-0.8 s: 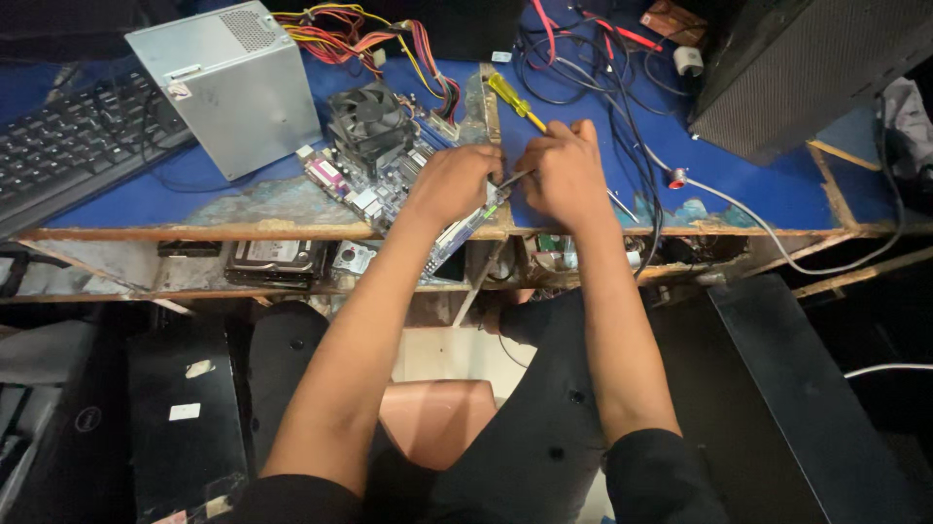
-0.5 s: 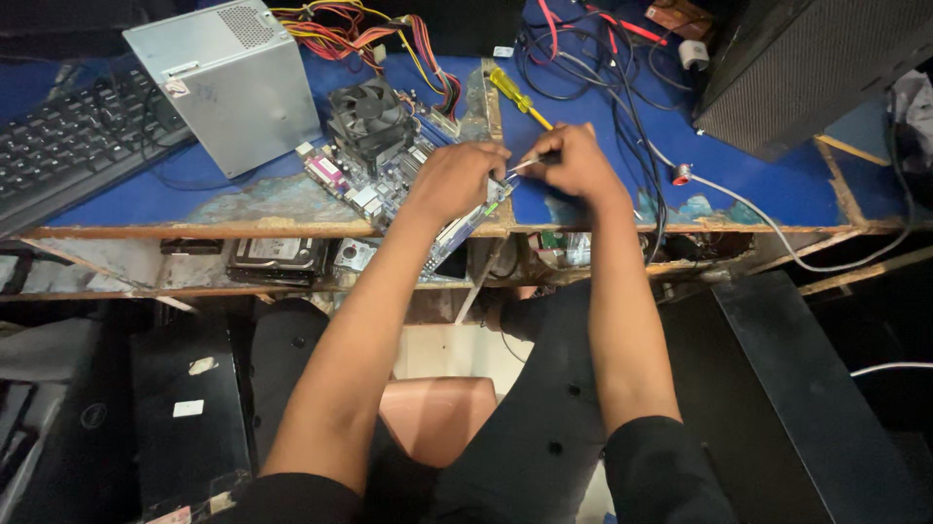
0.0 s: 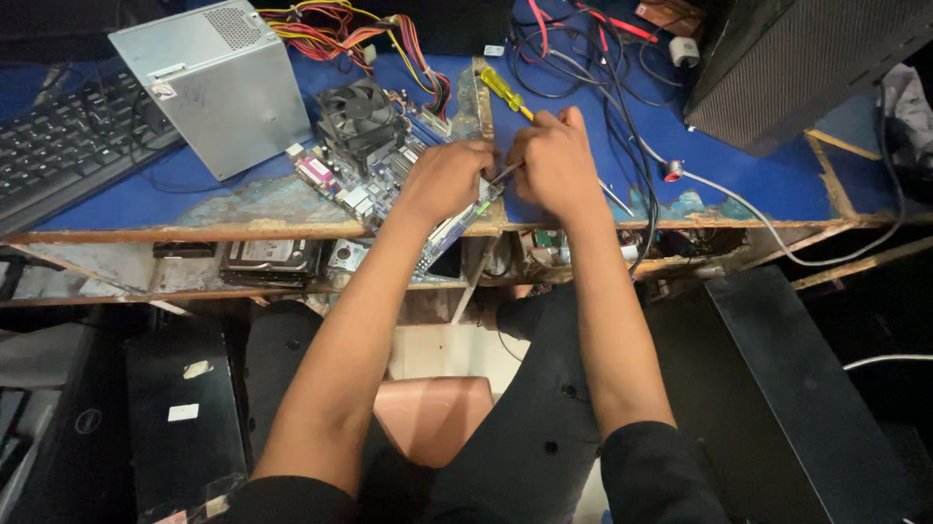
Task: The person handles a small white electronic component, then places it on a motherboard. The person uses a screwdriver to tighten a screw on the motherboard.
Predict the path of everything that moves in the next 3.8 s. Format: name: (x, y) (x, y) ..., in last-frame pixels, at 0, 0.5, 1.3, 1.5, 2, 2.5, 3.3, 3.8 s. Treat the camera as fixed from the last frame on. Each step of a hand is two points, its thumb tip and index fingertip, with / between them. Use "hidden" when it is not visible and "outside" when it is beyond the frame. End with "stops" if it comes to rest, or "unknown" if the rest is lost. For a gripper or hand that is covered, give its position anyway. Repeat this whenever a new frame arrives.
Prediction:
metal tweezers: (509, 172) (523, 164) (522, 188) (520, 189) (521, 184) (520, 189) (520, 185) (544, 172)
left hand: (468, 175)/(487, 173) (468, 173)/(487, 175) (482, 175)/(492, 171) (482, 176)/(493, 173) (484, 174)/(495, 173) (496, 174)/(497, 171) (502, 169)/(501, 166) (499, 186)/(508, 166)
right hand: (527, 175)/(517, 166) (517, 172)/(516, 166) (521, 196)/(531, 193) (518, 198)/(526, 196) (522, 195)/(530, 189) (526, 196)/(527, 190) (522, 192)/(524, 189) (547, 183)/(546, 174)

